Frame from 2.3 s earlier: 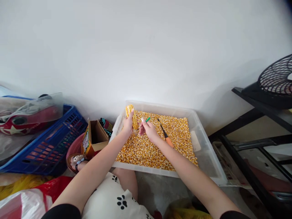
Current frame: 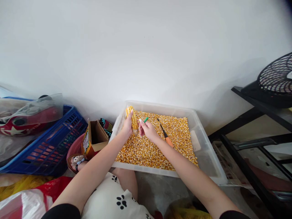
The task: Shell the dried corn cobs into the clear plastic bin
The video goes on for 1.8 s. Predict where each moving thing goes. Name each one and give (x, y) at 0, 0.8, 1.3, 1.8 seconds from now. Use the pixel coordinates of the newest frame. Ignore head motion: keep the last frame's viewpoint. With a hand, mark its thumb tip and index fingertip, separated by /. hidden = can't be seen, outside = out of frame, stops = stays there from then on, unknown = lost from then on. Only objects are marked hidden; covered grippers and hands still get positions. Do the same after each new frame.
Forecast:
small green-handled pick tool: (145, 121) (138, 127) (144, 122) (143, 122)
right hand: (141, 121)/(140, 128) (136, 126)/(138, 135) (141, 120)/(140, 128) (140, 121)/(139, 129)

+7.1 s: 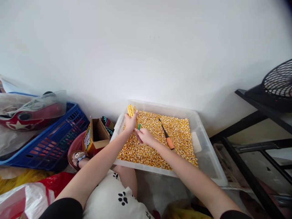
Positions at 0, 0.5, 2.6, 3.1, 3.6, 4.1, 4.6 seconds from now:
dried yellow corn cob: (132, 114) (133, 117) (137, 121) stops
small green-handled pick tool: (139, 128) (146, 123) (150, 119) stops
left hand: (138, 112)/(133, 115) (137, 113)/(134, 115) (137, 111)/(143, 115) unknown
right hand: (136, 127)/(139, 135) (142, 121)/(141, 128) (146, 118)/(144, 125) (143, 121)/(142, 127) (144, 120)/(144, 127) stops

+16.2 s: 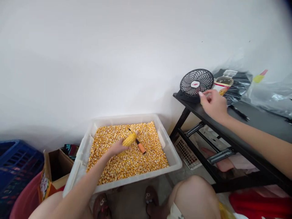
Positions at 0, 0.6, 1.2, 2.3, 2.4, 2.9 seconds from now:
dried yellow corn cob: (130, 140) (116, 128) (121, 129) (111, 129) (111, 130) (116, 131)
small green-handled pick tool: hidden hidden hidden (129, 134) (128, 136) (125, 143)
left hand: (130, 147)/(126, 143) (116, 125)/(120, 128) (121, 123)/(125, 127) (112, 121)/(114, 124) (111, 121)/(113, 124) (111, 122)/(118, 125)
right hand: (200, 94)/(202, 94) (134, 141)/(137, 140) (124, 141)/(122, 140) (123, 134)/(126, 136) (123, 137)/(123, 138) (123, 133)/(120, 136)

